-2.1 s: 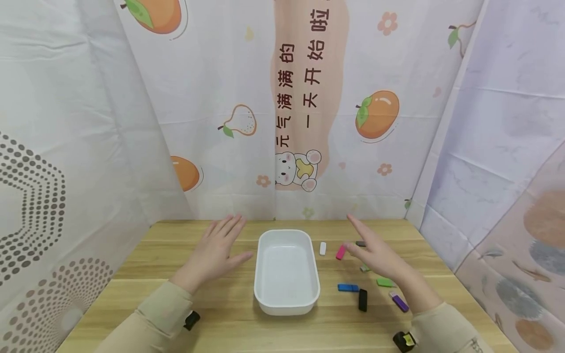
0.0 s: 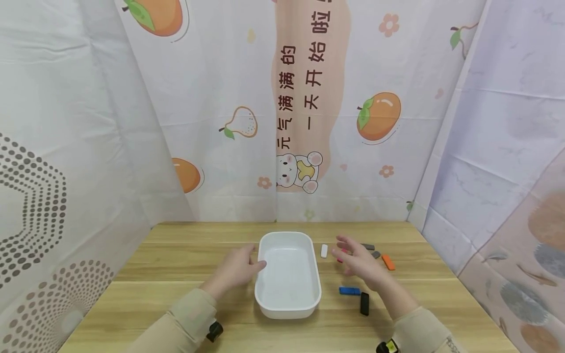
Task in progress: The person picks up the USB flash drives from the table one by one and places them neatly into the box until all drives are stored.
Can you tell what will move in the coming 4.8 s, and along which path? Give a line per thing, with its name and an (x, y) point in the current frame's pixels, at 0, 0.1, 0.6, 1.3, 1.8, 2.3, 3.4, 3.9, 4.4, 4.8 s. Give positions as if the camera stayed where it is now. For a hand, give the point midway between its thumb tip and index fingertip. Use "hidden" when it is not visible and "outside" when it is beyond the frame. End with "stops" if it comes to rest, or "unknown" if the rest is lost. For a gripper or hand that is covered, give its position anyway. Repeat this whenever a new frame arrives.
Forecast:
right hand: (333, 245) (332, 246) (332, 251) (340, 252) (346, 255) (354, 260) (353, 283) (353, 290) (354, 297) (355, 299)

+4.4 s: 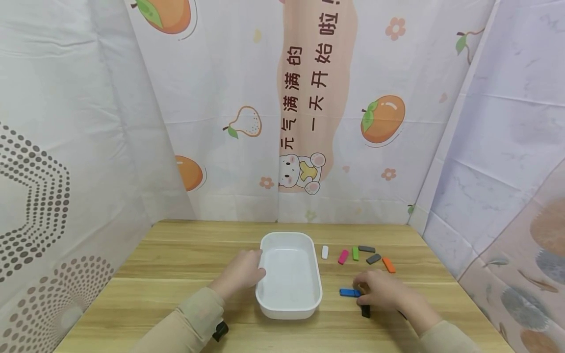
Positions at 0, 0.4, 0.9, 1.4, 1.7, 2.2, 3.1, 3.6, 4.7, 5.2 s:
blue USB flash drive: (350, 292) (350, 292) (349, 292) (350, 290) (349, 284) (347, 270) (325, 253) (311, 248) (286, 241) (280, 241)
right hand: (355, 299) (356, 301) (355, 301) (357, 297) (357, 291) (354, 279) (333, 261) (318, 255) (291, 246) (286, 246)

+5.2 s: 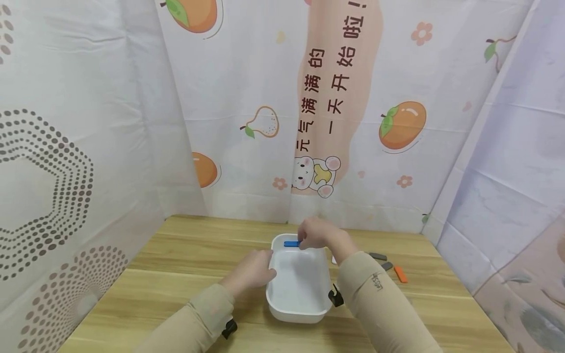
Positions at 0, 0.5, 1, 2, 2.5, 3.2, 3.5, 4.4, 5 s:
blue USB flash drive: (293, 243) (291, 243) (289, 249) (287, 251) stops

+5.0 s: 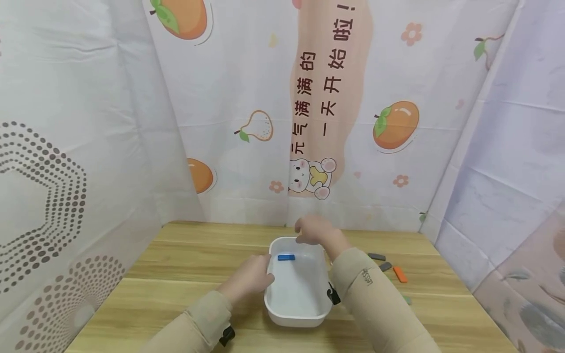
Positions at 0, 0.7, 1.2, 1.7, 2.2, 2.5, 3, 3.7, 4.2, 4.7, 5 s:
right hand: (295, 240) (325, 226) (336, 225) (347, 226) (361, 232) (367, 236) (377, 247) (383, 262) (385, 276) (387, 284) (387, 285)

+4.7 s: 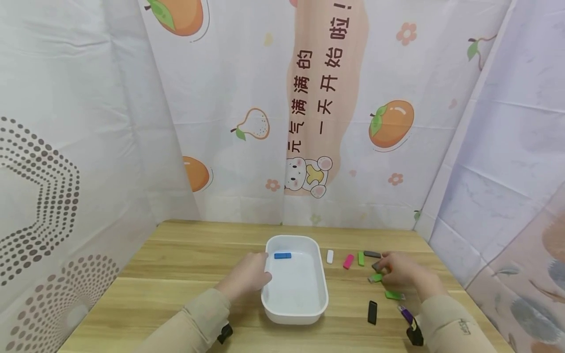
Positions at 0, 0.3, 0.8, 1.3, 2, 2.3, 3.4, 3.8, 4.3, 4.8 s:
green USB flash drive: (376, 277) (376, 277) (376, 277) (375, 277) (375, 277) (376, 276) (366, 265) (360, 257) (355, 248) (346, 241)
right hand: (383, 281) (383, 283) (383, 282) (383, 283) (383, 284) (382, 284) (373, 272) (366, 264) (359, 254) (350, 248)

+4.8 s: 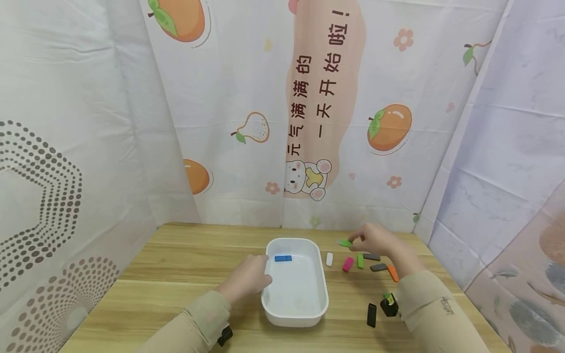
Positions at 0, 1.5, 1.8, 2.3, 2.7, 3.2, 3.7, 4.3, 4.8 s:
green USB flash drive: (345, 243) (310, 240) (304, 240) (299, 239) (294, 242) (287, 247) (284, 254) (283, 259) (284, 261)
right hand: (349, 250) (313, 246) (308, 246) (301, 244) (296, 247) (290, 253) (288, 259) (289, 263) (291, 263)

